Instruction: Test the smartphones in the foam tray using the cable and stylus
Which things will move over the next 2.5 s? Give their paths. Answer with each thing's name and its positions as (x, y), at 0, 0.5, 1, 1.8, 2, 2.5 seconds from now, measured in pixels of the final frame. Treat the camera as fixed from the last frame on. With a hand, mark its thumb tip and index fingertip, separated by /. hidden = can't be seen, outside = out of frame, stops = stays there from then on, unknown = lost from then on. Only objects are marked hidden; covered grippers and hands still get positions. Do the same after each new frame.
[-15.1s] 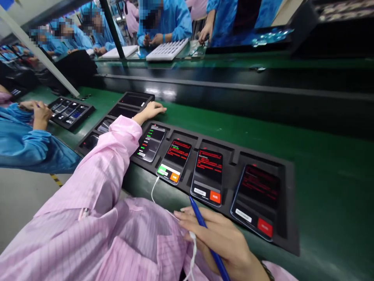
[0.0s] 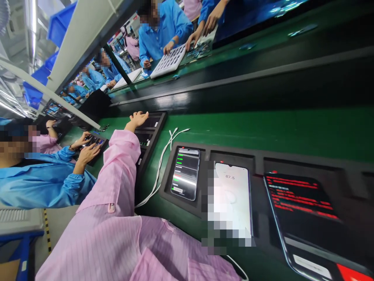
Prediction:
blue stylus pen: hidden hidden outside (292, 234) (277, 233) outside
left hand: (149, 113)/(148, 119) (148, 113)/(148, 115) (178, 254)/(180, 239) (217, 233)/(211, 233) (222, 241)/(214, 238) (219, 239)/(212, 240)

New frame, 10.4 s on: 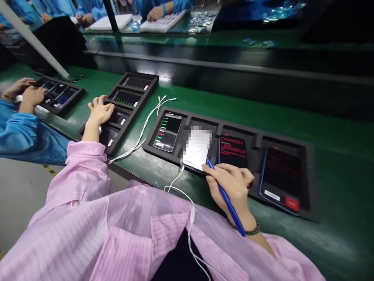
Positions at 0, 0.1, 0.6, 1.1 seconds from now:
blue stylus pen: (226, 197) (221, 195) (193, 175) (217, 194)
right hand: (209, 171)/(203, 170) (205, 169)/(199, 168) (183, 165)/(183, 158) (202, 175)/(205, 174)

